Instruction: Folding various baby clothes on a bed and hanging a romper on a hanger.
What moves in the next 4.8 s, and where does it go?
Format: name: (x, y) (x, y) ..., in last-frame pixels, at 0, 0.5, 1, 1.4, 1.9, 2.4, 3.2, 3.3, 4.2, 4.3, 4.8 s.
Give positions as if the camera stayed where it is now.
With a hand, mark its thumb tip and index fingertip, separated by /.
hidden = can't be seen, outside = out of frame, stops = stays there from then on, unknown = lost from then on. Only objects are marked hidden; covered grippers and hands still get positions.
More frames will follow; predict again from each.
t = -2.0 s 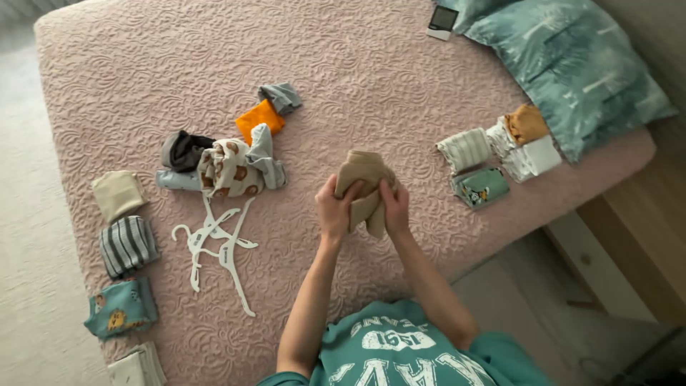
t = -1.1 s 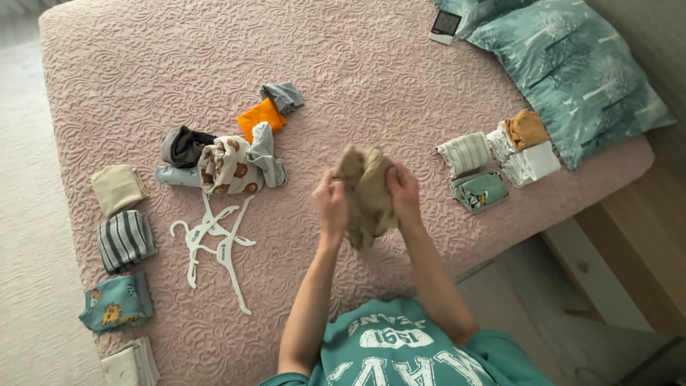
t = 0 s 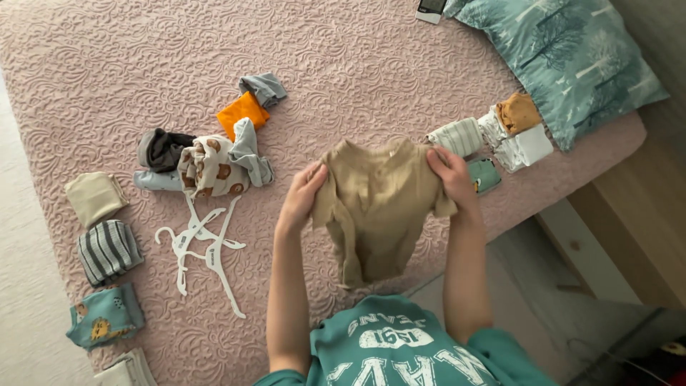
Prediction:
tan short-sleeved baby romper: (378, 206) (366, 198) (364, 196) (366, 193) (366, 194) (366, 196) (371, 184) (371, 184) stops
left hand: (325, 168)/(337, 166) (340, 206)/(330, 207) (338, 230)/(330, 228) (346, 235)/(335, 230) (334, 235)/(332, 240) (345, 243)/(337, 242) (379, 236)/(380, 238) (378, 231)/(379, 236) (377, 225)/(378, 237) (377, 223)/(380, 234) (377, 219)/(377, 225)
right hand: (429, 152)/(421, 152) (404, 204)/(413, 202) (399, 227)/(409, 218) (395, 230)/(414, 226) (411, 233)/(409, 241) (395, 243)/(407, 245) (395, 236)/(402, 229) (395, 233)/(401, 226) (385, 235)/(388, 226) (385, 233)/(385, 223) (383, 228)/(383, 227)

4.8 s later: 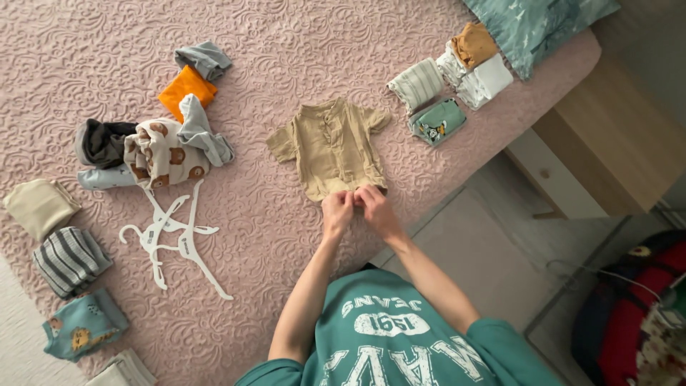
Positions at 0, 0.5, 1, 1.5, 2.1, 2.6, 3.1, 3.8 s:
right hand: (357, 200)/(357, 198) (367, 196)/(364, 192) (364, 192)/(364, 189) (361, 194)/(361, 190) (364, 193)/(370, 185) (361, 195)/(362, 191) (363, 203)/(352, 198) (368, 191)/(369, 189)

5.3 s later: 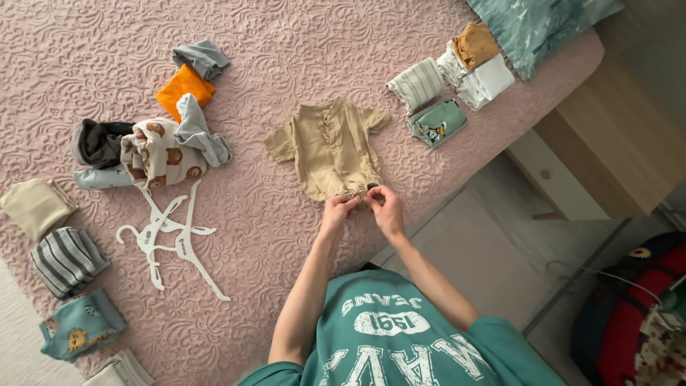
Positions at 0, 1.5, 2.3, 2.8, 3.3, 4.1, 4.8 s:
tan short-sleeved baby romper: (333, 151) (336, 165) (338, 164) (335, 164) (336, 170) (338, 171) (341, 175)
left hand: (357, 198)/(356, 204) (341, 225)/(340, 213) (326, 234)/(324, 225) (291, 188)/(289, 187) (300, 188)/(298, 193) (304, 194)/(301, 194) (309, 205)/(304, 210)
right hand: (366, 197)/(370, 194) (376, 211)/(369, 201) (388, 222)/(387, 203) (381, 164)/(382, 162) (374, 163)/(379, 163) (378, 168)/(382, 169) (391, 181)/(399, 181)

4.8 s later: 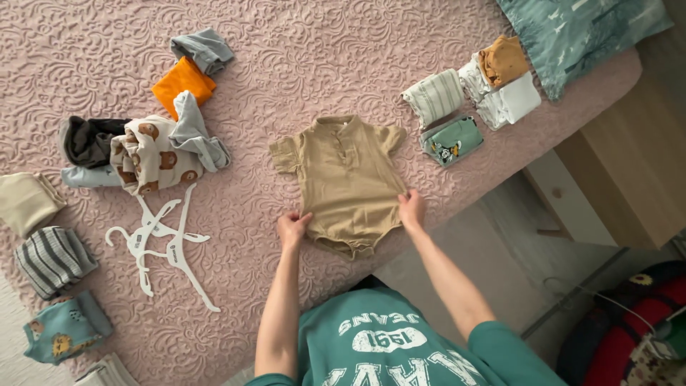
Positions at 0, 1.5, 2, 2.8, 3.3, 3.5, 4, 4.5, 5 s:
left hand: (309, 214)/(304, 219) (353, 193)/(338, 168) (336, 168)/(335, 167) (339, 163)/(334, 166) (343, 167)/(336, 167) (342, 164)/(336, 165) (337, 161)/(334, 162) (339, 164)/(336, 161) (343, 174)/(342, 170)
right hand: (398, 196)/(407, 196) (355, 196)/(348, 171) (356, 170)/(359, 159) (344, 167)/(357, 165) (343, 159)/(358, 163) (350, 160)/(354, 166) (348, 166)/(347, 169) (350, 167)/(350, 168) (350, 175)/(354, 175)

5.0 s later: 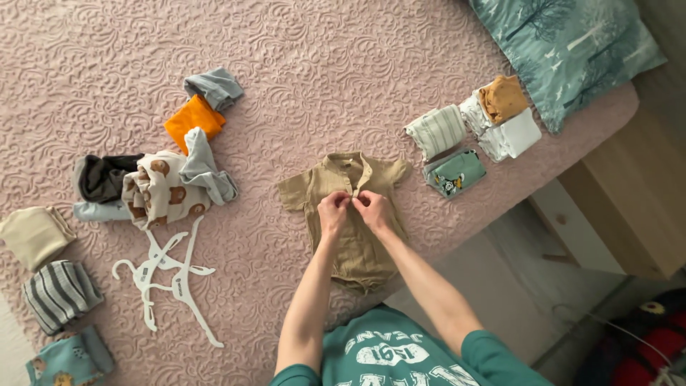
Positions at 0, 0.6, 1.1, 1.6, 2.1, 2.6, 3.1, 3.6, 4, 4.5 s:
left hand: (346, 197)/(346, 193) (345, 196)/(345, 193) (345, 200)/(346, 196) (348, 196)/(343, 194) (342, 194)/(339, 191) (342, 194)/(336, 191) (341, 196)/(335, 194) (342, 199)/(337, 196) (340, 199)/(335, 199) (344, 197)/(328, 188)

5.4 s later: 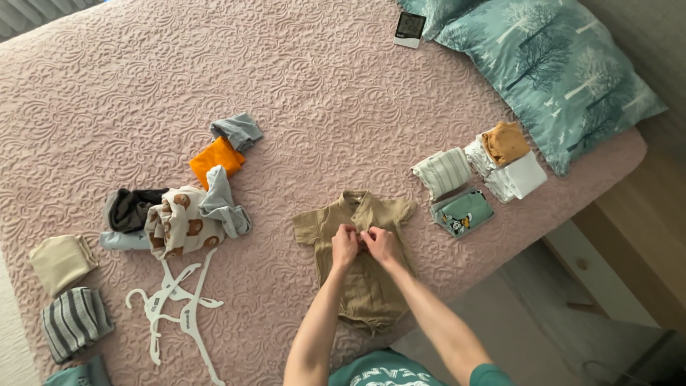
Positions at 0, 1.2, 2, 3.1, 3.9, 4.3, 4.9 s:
left hand: (353, 230)/(352, 228) (359, 229)/(353, 207) (350, 221)/(349, 210) (319, 246)/(304, 229) (195, 357)/(169, 360) (173, 363)/(145, 365) (136, 360)/(133, 360)
right hand: (361, 230)/(368, 236) (369, 228)/(357, 207) (372, 218)/(369, 212) (346, 241)/(345, 219) (201, 348)/(182, 332) (195, 344)/(176, 330) (188, 338)/(175, 322)

